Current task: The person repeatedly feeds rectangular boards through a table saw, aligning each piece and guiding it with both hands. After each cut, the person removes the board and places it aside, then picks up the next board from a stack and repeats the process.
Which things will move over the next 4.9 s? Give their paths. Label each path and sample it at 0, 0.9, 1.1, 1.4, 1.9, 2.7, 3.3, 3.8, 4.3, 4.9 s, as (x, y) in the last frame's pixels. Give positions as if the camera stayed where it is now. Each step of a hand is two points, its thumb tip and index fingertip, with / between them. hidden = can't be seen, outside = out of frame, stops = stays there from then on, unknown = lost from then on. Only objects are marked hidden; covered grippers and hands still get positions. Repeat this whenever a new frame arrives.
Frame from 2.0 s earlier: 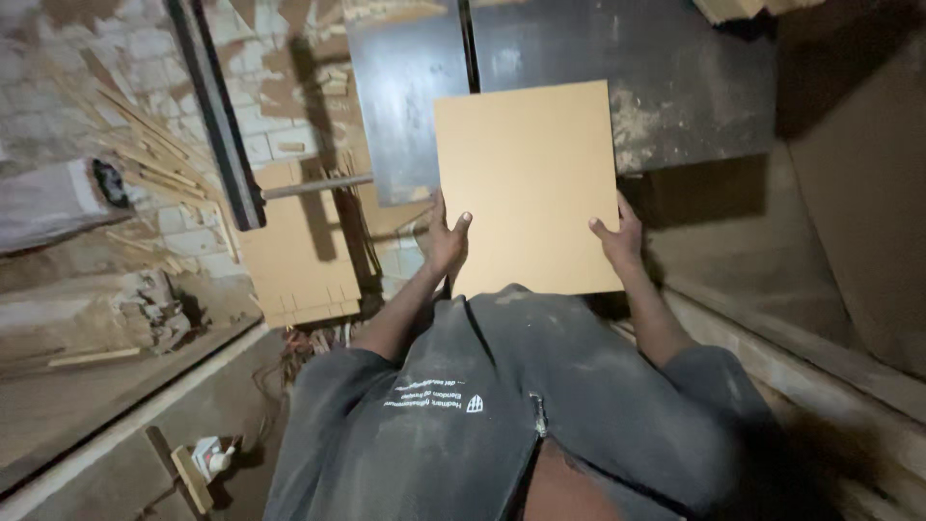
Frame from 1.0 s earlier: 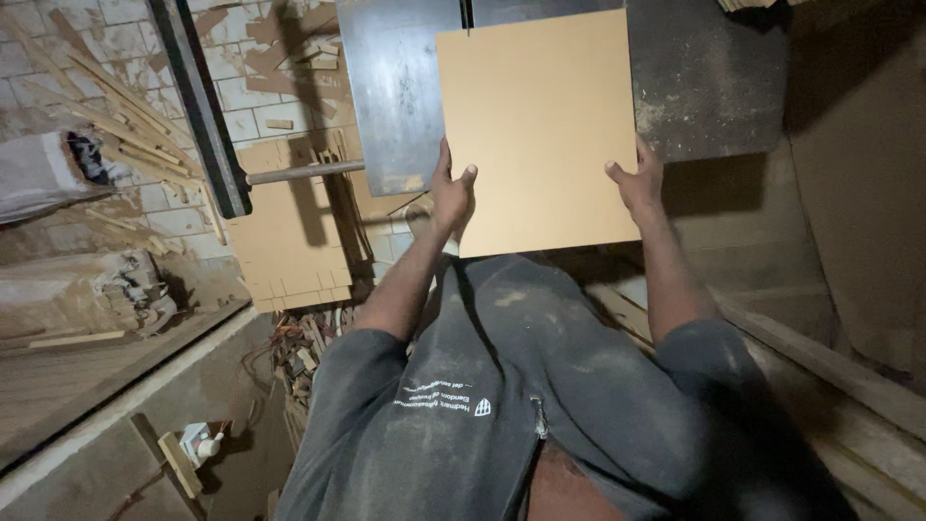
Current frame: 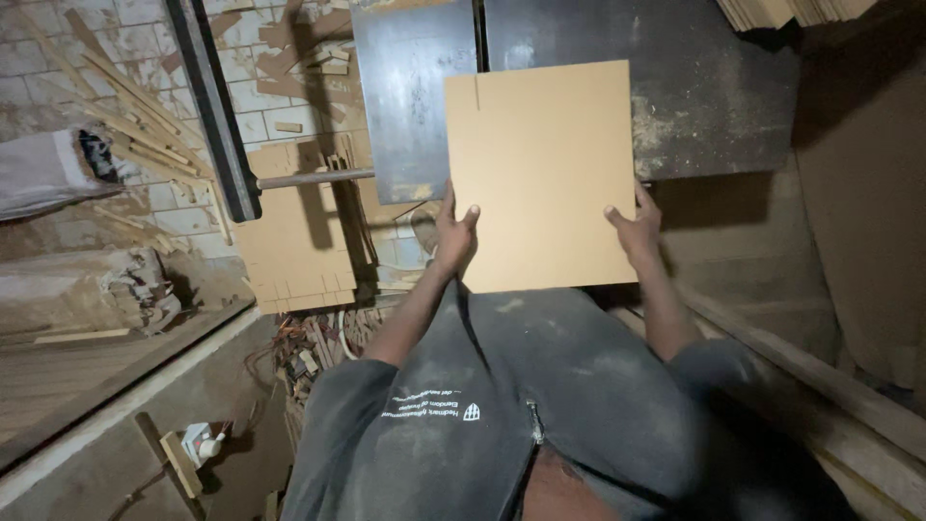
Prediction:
tan rectangular fiberboard: (544, 179) (522, 113) (523, 122) (502, 187) (458, 172) (453, 126) (438, 176) (433, 137) (437, 165) (443, 167)
left hand: (477, 203)/(452, 172) (462, 133)/(434, 97) (460, 147)/(432, 112) (436, 215)/(413, 184) (394, 200)/(372, 166) (389, 155)/(364, 117) (374, 206)/(353, 171) (371, 165)/(346, 127) (375, 192)/(349, 157) (388, 209)/(356, 169)
right hand: (604, 205)/(626, 174) (588, 138)/(613, 103) (588, 152)/(614, 116) (567, 212)/(585, 181) (526, 196)/(542, 163) (524, 152)/(543, 116) (507, 198)/(524, 167) (502, 158)/(521, 123) (505, 185)/(525, 153) (388, 157)/(352, 136)

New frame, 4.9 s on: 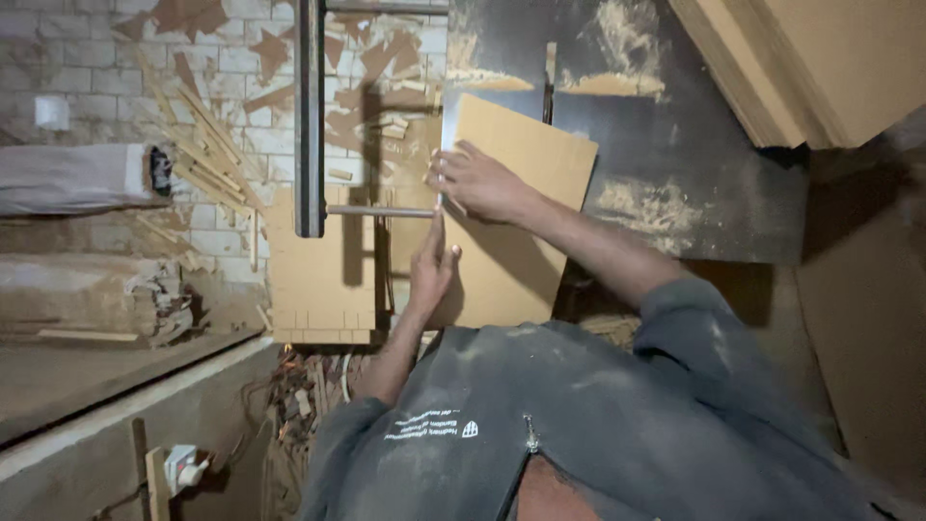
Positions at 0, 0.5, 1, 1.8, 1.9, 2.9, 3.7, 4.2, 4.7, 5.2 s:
tan rectangular fiberboard: (514, 220) (477, 215) (527, 133) (585, 261) (590, 253) (596, 196) (590, 243) (574, 230) (580, 189) (548, 250)
left hand: (455, 249)/(436, 211) (456, 257)/(445, 226) (441, 190)/(393, 152) (522, 262)/(511, 235) (527, 257)/(516, 230) (536, 202)/(525, 172) (526, 245)/(512, 217) (513, 240)/(502, 209) (521, 194)/(506, 168) (483, 259)/(470, 233)
right hand: (468, 204)/(443, 182) (491, 204)/(492, 201) (630, 155)/(641, 148) (641, 277)/(657, 261) (645, 266)/(661, 248) (652, 212)/(671, 196) (643, 256)/(659, 238) (630, 246)/(646, 225) (637, 208)/(655, 192) (605, 271)/(617, 250)

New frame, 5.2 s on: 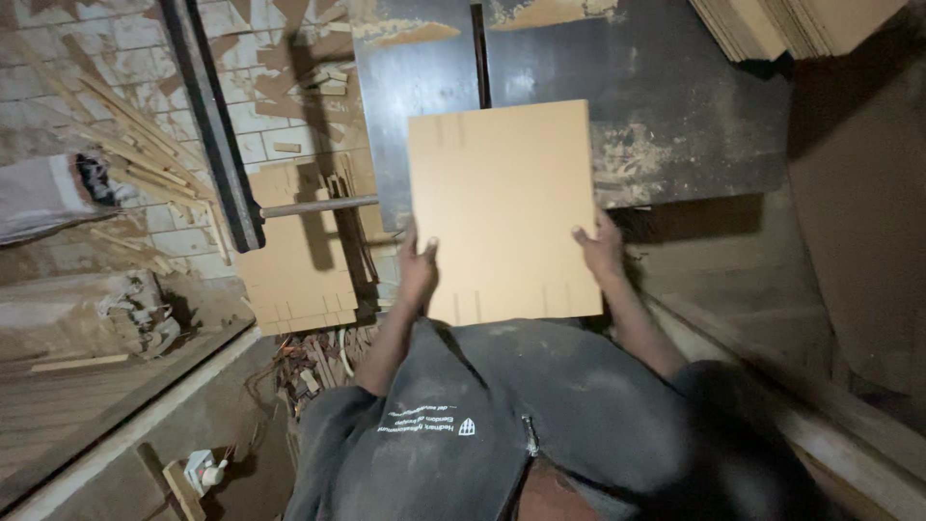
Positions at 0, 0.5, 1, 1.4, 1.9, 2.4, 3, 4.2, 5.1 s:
tan rectangular fiberboard: (506, 214) (469, 203) (464, 189) (459, 153) (459, 207) (443, 204) (438, 170) (453, 188) (468, 175)
left hand: (436, 238)/(418, 212) (402, 231)/(382, 201) (394, 214)/(377, 183) (389, 180)/(370, 146) (389, 228)/(371, 200) (374, 231)/(356, 201) (370, 196)/(350, 163) (402, 192)/(385, 176) (357, 178)/(310, 146)
right hand: (571, 226)/(582, 200) (539, 210)/(551, 181) (532, 196)/(546, 168) (527, 160)/(545, 131) (528, 216)/(540, 187) (511, 212)/(525, 184) (506, 176)/(520, 145) (490, 201)/(439, 181) (580, 192)/(579, 175)

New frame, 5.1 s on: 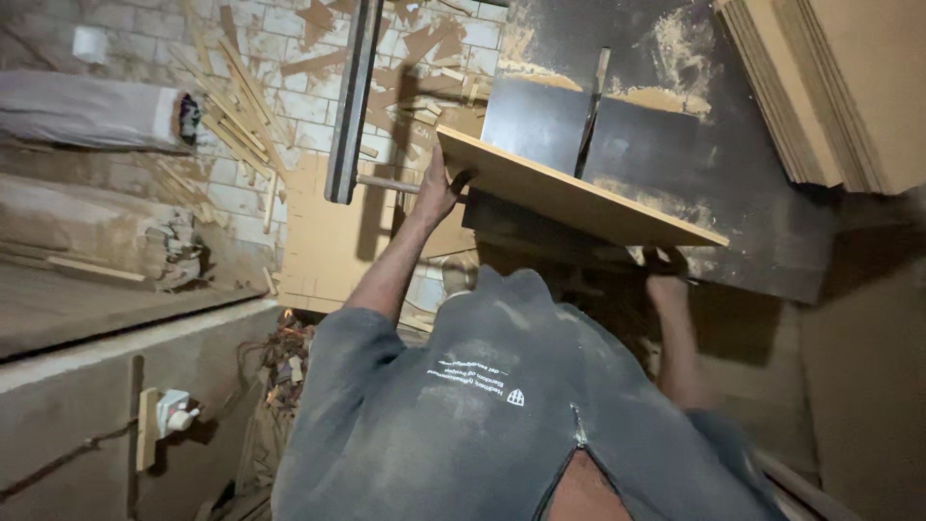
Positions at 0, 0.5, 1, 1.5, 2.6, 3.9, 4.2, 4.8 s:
tan rectangular fiberboard: (564, 200) (572, 187) (572, 194) (602, 259) (637, 219) (614, 210) (569, 241) (544, 202)
left hand: (475, 170)/(448, 132) (487, 158)/(460, 126) (487, 170)/(465, 131) (530, 242)/(520, 207) (563, 207)/(558, 177) (539, 193)/(531, 161) (491, 226)/(481, 199) (468, 190)/(465, 154)
right hand: (650, 247)/(653, 233) (634, 233)/(648, 212) (651, 232)/(661, 219) (672, 292)/(689, 276) (709, 251)/(724, 240) (687, 242)/(707, 229) (641, 274)/(656, 259) (615, 231)/(630, 214)

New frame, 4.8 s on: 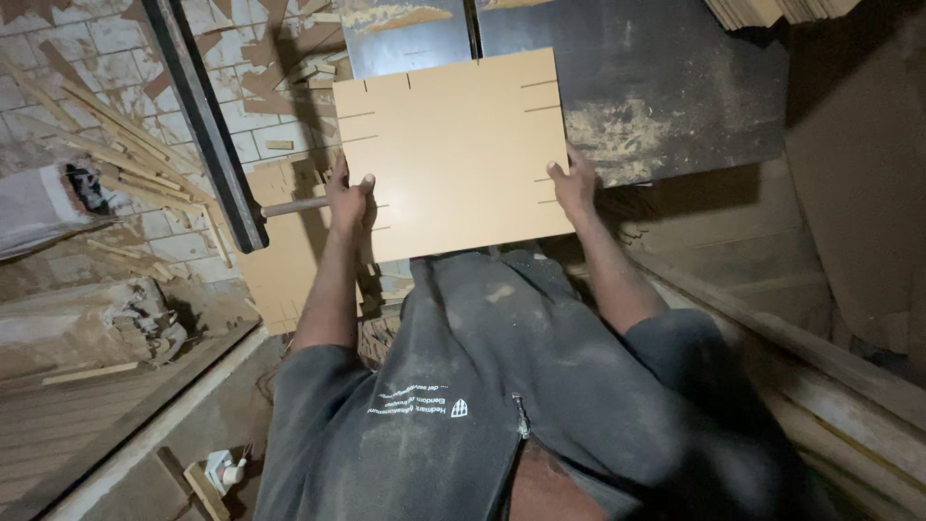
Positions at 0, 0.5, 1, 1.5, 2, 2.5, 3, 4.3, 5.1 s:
tan rectangular fiberboard: (459, 156) (456, 183) (426, 176) (423, 170) (362, 188) (451, 184) (515, 129) (521, 108) (570, 165)
left hand: (374, 178)/(353, 139) (366, 198)/(340, 167) (341, 197)/(316, 160) (336, 187)/(311, 151) (326, 228)/(322, 163) (474, 238)/(441, 244) (399, 137)/(366, 108) (398, 124)/(364, 89) (489, 169)/(468, 136)
right hand: (546, 158)/(556, 131) (543, 187)/(552, 164) (516, 175)/(524, 149) (508, 167)/(521, 142) (448, 204)/(452, 145) (586, 146)/(582, 136) (601, 126)/(608, 108) (601, 113)/(623, 85) (643, 166)/(675, 136)

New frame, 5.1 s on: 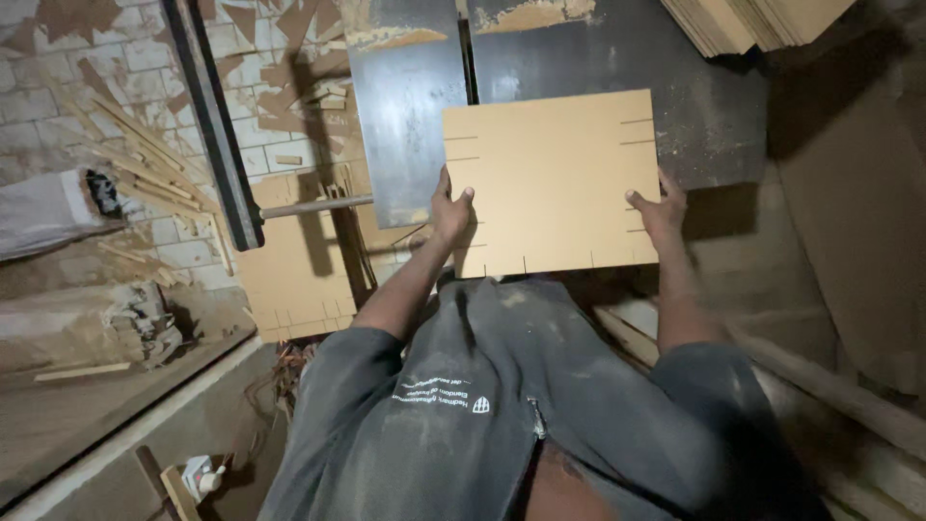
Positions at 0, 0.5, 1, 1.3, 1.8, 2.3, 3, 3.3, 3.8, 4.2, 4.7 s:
tan rectangular fiberboard: (551, 185) (557, 157) (553, 179) (519, 179) (514, 145) (484, 195) (452, 161) (452, 160) (422, 191) (419, 171) (418, 217)
left hand: (473, 185)/(455, 154) (475, 160)/(453, 128) (466, 182)/(450, 154) (438, 188)/(416, 161) (431, 152)/(413, 125) (398, 204)/(384, 185) (370, 165)/(346, 135) (368, 167)/(346, 139) (336, 199)/(312, 170) (333, 180)/(309, 148) (325, 221)/(319, 207)
right hand: (623, 188)/(654, 162) (628, 161)/(658, 133) (625, 188)/(651, 162) (598, 184)/(619, 155) (591, 150)/(615, 120) (561, 200)/(578, 177) (530, 162)/(550, 130) (532, 165)/(550, 135) (503, 187)/(515, 158) (500, 166)/(512, 133) (498, 208)/(508, 175)

